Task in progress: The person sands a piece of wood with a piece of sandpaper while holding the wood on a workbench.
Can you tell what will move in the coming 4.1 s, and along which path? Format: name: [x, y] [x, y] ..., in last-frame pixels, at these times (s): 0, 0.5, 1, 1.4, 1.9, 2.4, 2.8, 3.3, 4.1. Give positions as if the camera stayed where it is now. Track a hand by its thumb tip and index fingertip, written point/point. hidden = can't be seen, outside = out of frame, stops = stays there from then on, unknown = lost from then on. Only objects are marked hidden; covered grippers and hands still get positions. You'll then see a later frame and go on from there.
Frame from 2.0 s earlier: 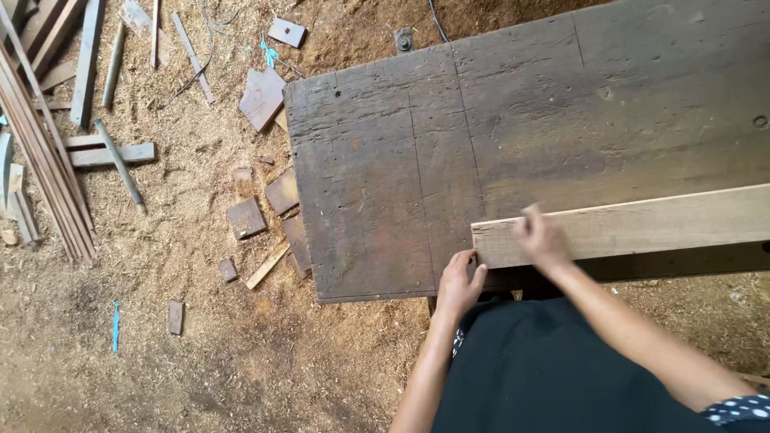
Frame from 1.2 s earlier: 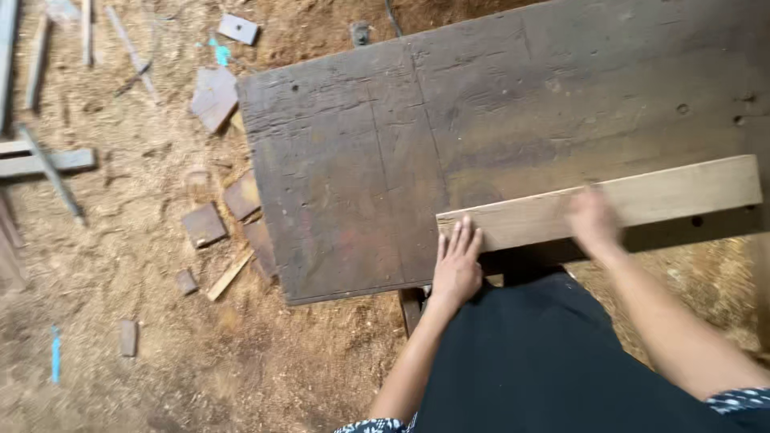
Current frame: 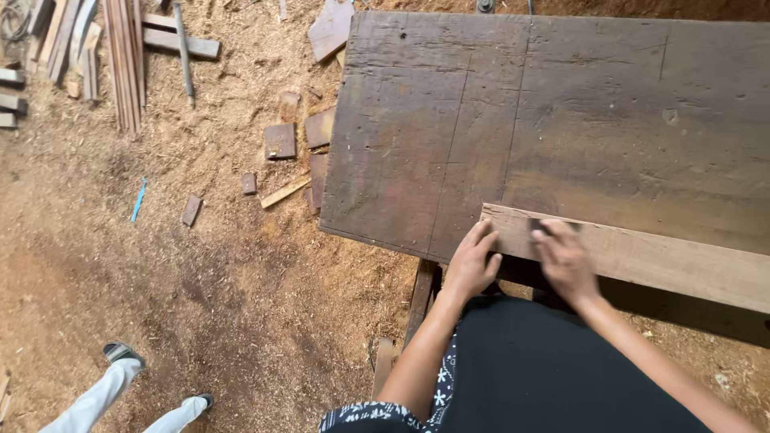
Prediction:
light wooden plank: [632, 256] [692, 258] [688, 264] [675, 273] [683, 263] [677, 246] [689, 257] [704, 262] [680, 245]
dark piece of sandpaper: [551, 227] [650, 252] [750, 280] [676, 252] [757, 254] [544, 228] [655, 262] [593, 231] [683, 239]
left hand: [500, 255]/[496, 229] [501, 251]/[495, 218] [554, 281]/[565, 227] [564, 277]/[558, 225] [555, 268]/[539, 231] [509, 244]/[496, 215] [548, 275]/[558, 226] [534, 252]/[539, 222] [507, 265]/[515, 241]
right hand: [537, 242]/[537, 235] [628, 269]/[623, 256] [721, 285]/[709, 287] [664, 274]/[651, 260] [742, 268]/[745, 265] [537, 245]/[532, 231] [637, 270]/[631, 268] [576, 241]/[574, 232] [675, 251]/[664, 258]

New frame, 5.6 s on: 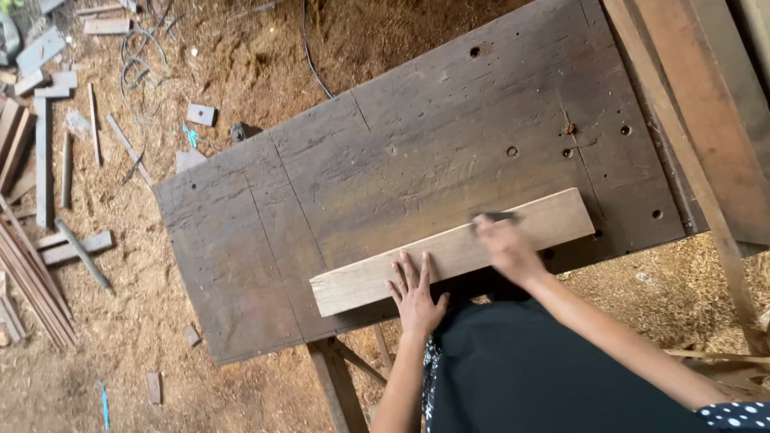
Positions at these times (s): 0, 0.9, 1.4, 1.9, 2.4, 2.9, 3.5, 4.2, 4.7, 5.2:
light wooden plank: [455, 251] [452, 258] [459, 248] [447, 236] [439, 233] stops
dark piece of sandpaper: [493, 221] [550, 204] [520, 207] [487, 210] [522, 200] [560, 189] [536, 195] [496, 211] [518, 198] [563, 187]
left hand: [448, 297]/[425, 254] [423, 287]/[418, 249] [437, 284]/[426, 243] [426, 252]/[420, 237] [415, 245]/[410, 233] [414, 242]/[409, 232] [415, 241]/[410, 231] [414, 239]/[409, 228] [409, 238]/[405, 227] [421, 249]/[421, 223]
right hand: [484, 237]/[481, 241] [548, 227]/[547, 216] [507, 218]/[518, 208] [464, 234]/[463, 222] [505, 196]/[509, 189] [530, 200]/[535, 170] [513, 207]/[514, 183] [488, 228]/[487, 220] [498, 228]/[491, 212] [535, 198]/[540, 179]

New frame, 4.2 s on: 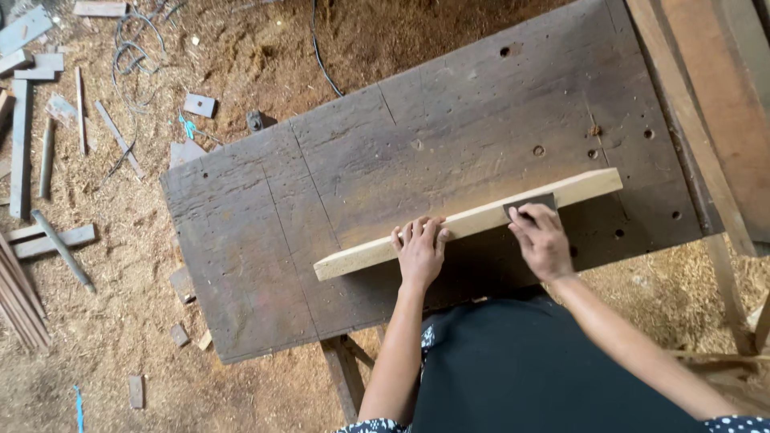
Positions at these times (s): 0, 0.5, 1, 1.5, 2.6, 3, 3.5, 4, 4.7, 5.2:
dark piece of sandpaper: [529, 207] [552, 194] [599, 185] [539, 202] [552, 196] [553, 195] [547, 201] [609, 179] [578, 189] [537, 199]
left hand: [447, 232]/[440, 221] [441, 231]/[436, 220] [452, 243]/[455, 217] [448, 252]/[469, 225] [478, 269]/[472, 221] [477, 269]/[471, 221] [475, 276]/[467, 226] stops
right hand: [521, 224]/[519, 216] [531, 224]/[523, 208] [571, 195]/[575, 177] [518, 230]/[517, 229] [533, 214]/[527, 213] [538, 214]/[531, 213] [539, 225]/[530, 211] [593, 191]/[591, 182] [568, 202]/[560, 204] [524, 224]/[513, 221]

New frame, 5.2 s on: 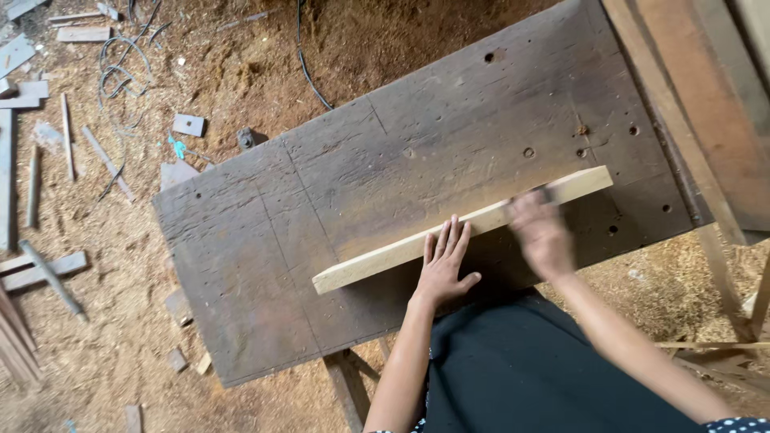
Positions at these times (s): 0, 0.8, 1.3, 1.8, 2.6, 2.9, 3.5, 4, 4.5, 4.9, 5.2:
dark piece of sandpaper: [531, 197] [518, 207] [483, 217] [520, 203] [527, 206] [467, 224] [542, 191] [474, 218] [499, 208] stops
left hand: [479, 277]/[465, 223] [472, 267]/[460, 219] [467, 273]/[454, 225] [442, 276]/[428, 229] [436, 282]/[423, 233] [436, 282]/[422, 234] [436, 278]/[423, 232] stops
right hand: [520, 222]/[509, 220] [508, 232]/[500, 215] [474, 242]/[470, 224] [505, 216]/[500, 215] [506, 215]/[503, 217] [463, 242]/[461, 236] [518, 205]/[514, 203] [465, 249]/[458, 230] [489, 232]/[484, 215] [493, 237]/[486, 213] [500, 236]/[486, 220]

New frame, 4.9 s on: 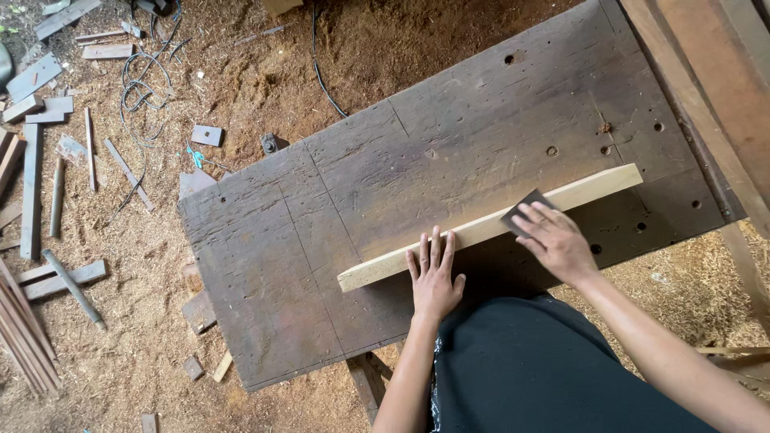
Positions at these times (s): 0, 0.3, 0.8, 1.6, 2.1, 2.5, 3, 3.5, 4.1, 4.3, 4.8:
dark piece of sandpaper: [528, 212] [524, 217] [543, 210] [553, 200] [541, 211] [548, 208] [510, 221] [507, 225] [550, 194] [516, 214] [539, 209]
left hand: [461, 278]/[449, 232] [462, 278]/[449, 232] [461, 279]/[448, 233] [464, 281]/[452, 233] [465, 280]/[454, 232] [466, 281]/[454, 232] [464, 277]/[453, 230] [465, 276]/[452, 229] [465, 275]/[452, 228] [462, 274]/[453, 228] [446, 262]/[448, 233]
right hand: [518, 241]/[512, 217] [525, 241]/[511, 224] [535, 230]/[528, 221] [547, 220]/[546, 202] [529, 235]/[529, 218] [541, 229]/[538, 216] [506, 247]/[503, 234] [502, 250]/[502, 241] [537, 210]/[535, 206] [511, 238]/[509, 231] [527, 225]/[531, 217]

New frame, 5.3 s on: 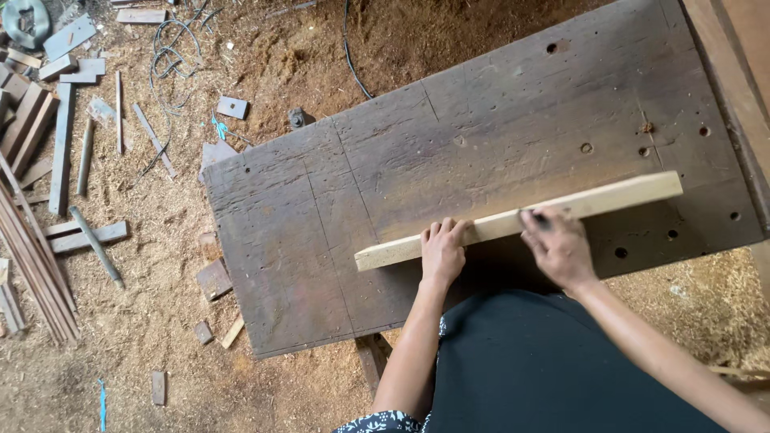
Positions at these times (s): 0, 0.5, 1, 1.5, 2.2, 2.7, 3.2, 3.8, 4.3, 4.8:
light wooden plank: [516, 221] [520, 221] [515, 221] [514, 220] [518, 224] [523, 219] [533, 217] [521, 223] [523, 220] [515, 220]
dark piece of sandpaper: [540, 219] [568, 213] [594, 196] [599, 193] [555, 213] [575, 203] [568, 209] [566, 211] [537, 218] [493, 228]
left hand: [458, 250]/[470, 224] [461, 249]/[468, 223] [462, 254]/[466, 225] [460, 253]/[468, 222] [460, 251]/[468, 222] [459, 253]/[471, 221] [459, 260]/[456, 239] [449, 269]/[445, 245] [447, 271]/[442, 246] [428, 278]/[424, 250]
right hand: [523, 237]/[522, 216] [549, 233]/[549, 207] [580, 207]/[582, 187] [581, 205]/[582, 196] [554, 222]/[549, 220] [568, 231]/[562, 232] [559, 233]/[554, 219] [548, 235]/[548, 224] [511, 232]/[513, 229] [477, 253]/[477, 243]

